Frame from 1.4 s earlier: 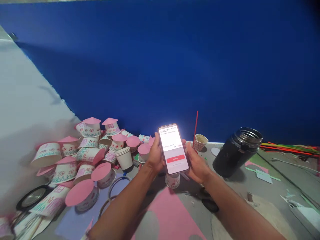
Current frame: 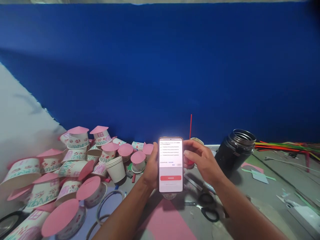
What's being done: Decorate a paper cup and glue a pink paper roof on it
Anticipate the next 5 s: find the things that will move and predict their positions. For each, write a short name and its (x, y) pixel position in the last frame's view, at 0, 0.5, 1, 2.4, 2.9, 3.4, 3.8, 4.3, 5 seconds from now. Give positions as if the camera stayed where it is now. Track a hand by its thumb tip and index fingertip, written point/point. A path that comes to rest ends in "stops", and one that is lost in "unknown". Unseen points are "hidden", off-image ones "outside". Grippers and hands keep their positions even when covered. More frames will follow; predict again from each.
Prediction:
smartphone: (171, 165) (173, 166) (174, 168) (177, 171) (177, 173) stops
left hand: (158, 140)/(182, 146) (159, 141)/(184, 148) (159, 142)/(186, 148) (160, 144)/(191, 155) unknown
right hand: (183, 152)/(179, 146) (183, 155)/(182, 150) (184, 157)/(183, 152) (193, 152)/(193, 146) unknown

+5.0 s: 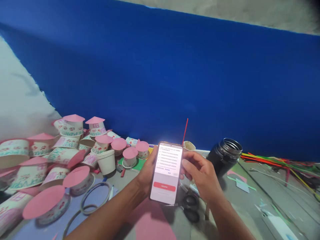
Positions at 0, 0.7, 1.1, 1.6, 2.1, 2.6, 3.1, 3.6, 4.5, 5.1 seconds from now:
smartphone: (166, 173) (166, 172) (166, 171) (166, 172) (167, 173) (170, 174) (169, 173) (165, 167) (165, 168) (162, 161)
left hand: (158, 143)/(184, 156) (157, 144)/(183, 154) (157, 144)/(180, 152) (158, 145)/(181, 157) (158, 146)/(182, 160) (161, 149)/(183, 161) (161, 147)/(184, 159) (155, 142)/(180, 152) (155, 142)/(181, 152) (154, 135)/(175, 149)
right hand: (180, 160)/(179, 160) (179, 163)/(178, 158) (179, 164)/(178, 158) (180, 163)/(178, 159) (181, 161)/(180, 160) (182, 160)/(183, 161) (188, 157)/(183, 159) (177, 168)/(176, 158) (185, 150)/(182, 152) (170, 133)/(174, 143)

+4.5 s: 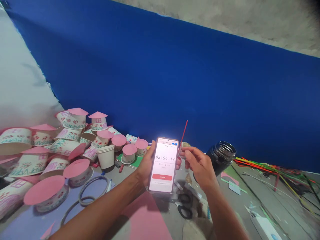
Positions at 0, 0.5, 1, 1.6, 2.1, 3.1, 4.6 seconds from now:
smartphone: (163, 165) (161, 159) (162, 143) stops
decorated paper cup without a roof: hidden (153, 183) (153, 183) (153, 183) (153, 183) (153, 183) (142, 209)
left hand: (155, 140)/(180, 150) (155, 134)/(174, 147) (118, 164)/(128, 176) (120, 182)/(126, 198) (127, 183)/(129, 199) unknown
right hand: (183, 149)/(180, 151) (170, 132)/(173, 142) (167, 130)/(168, 128) (167, 133)/(169, 131) unknown

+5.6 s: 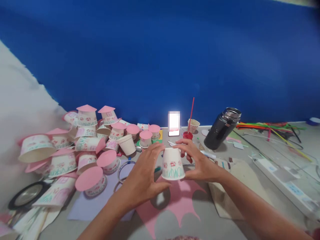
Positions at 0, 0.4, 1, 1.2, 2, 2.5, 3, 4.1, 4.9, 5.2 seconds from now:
decorated paper cup without a roof: (173, 164) (170, 156) (156, 151) (155, 153) (159, 154) (150, 149) (152, 154) (161, 155) (161, 155) (159, 156)
white marker pen: (189, 150) (189, 150) (189, 150) (189, 150) (187, 148) (185, 147) (187, 147) (186, 147) (188, 152) (193, 140)
dark blue marker cap: (165, 153) (165, 153) (165, 153) (165, 153) (165, 153) (165, 153) (165, 153) (168, 145) (177, 152) (183, 138)
left hand: (168, 180)/(166, 148) (168, 168)/(165, 143) (157, 158)/(153, 141) (156, 160)/(150, 142) (158, 164)/(153, 144) (151, 156)/(144, 141) (152, 161)/(151, 149) (167, 147)/(168, 146) (176, 150)/(179, 153) (159, 154)/(160, 146)
right hand: (178, 178)/(170, 148) (181, 170)/(175, 147) (200, 164)/(199, 164) (193, 159)/(191, 158) (176, 159)/(170, 141) (190, 149)/(191, 152) (192, 150)/(193, 151) (191, 149)/(189, 151) (186, 152)/(184, 155) (193, 141)/(191, 144)

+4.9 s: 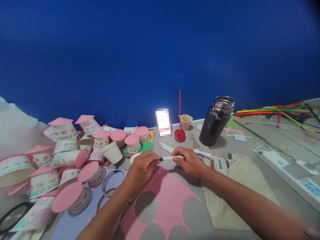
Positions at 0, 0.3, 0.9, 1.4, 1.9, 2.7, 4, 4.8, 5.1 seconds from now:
decorated paper cup without a roof: (135, 159) (139, 166) (140, 158) (145, 171) (148, 169) (150, 171) (143, 167) (146, 167) (146, 170)
white marker pen: (173, 158) (184, 141) (182, 146) (184, 148) (185, 151) stops
dark blue marker cap: (161, 159) (174, 138) (176, 144) stops
left hand: (159, 158)/(163, 160) (138, 164)/(140, 155) (132, 167)/(138, 151) (138, 184)/(140, 155) (144, 193)/(140, 159) (148, 189)/(142, 159) (140, 185)/(133, 157) (146, 187)/(137, 154) (146, 185)/(139, 156)
right hand: (173, 157)/(172, 160) (184, 141)/(183, 144) (184, 145)/(184, 145) (161, 188)/(149, 152) (156, 188)/(150, 154) (156, 192)/(151, 155) (155, 178)/(148, 151) (158, 175)/(150, 154) (159, 176)/(149, 156)

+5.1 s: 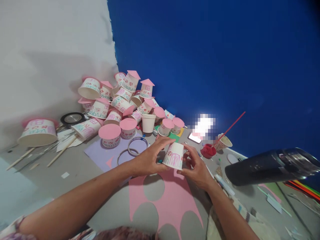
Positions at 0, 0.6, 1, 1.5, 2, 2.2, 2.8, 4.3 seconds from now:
decorated paper cup without a roof: (174, 156) (177, 148) (176, 150) stops
pink paper sheet with circular cutouts: (166, 198) (166, 198) (166, 198) (169, 198) (172, 215) (175, 209) (171, 226) (175, 202)
left hand: (169, 168)/(178, 141) (164, 154)/(170, 138) (146, 130)/(148, 125) (153, 216)/(165, 194) (167, 219)/(179, 208) (171, 211)/(174, 196) (162, 207)/(175, 204) (139, 155)/(140, 160)
right hand: (179, 169)/(179, 146) (183, 155)/(183, 141) (188, 158)/(184, 147) (201, 167)/(199, 166) (207, 199)/(204, 200) (210, 198)/(208, 200) (214, 208)/(210, 207) (217, 182)/(214, 181)

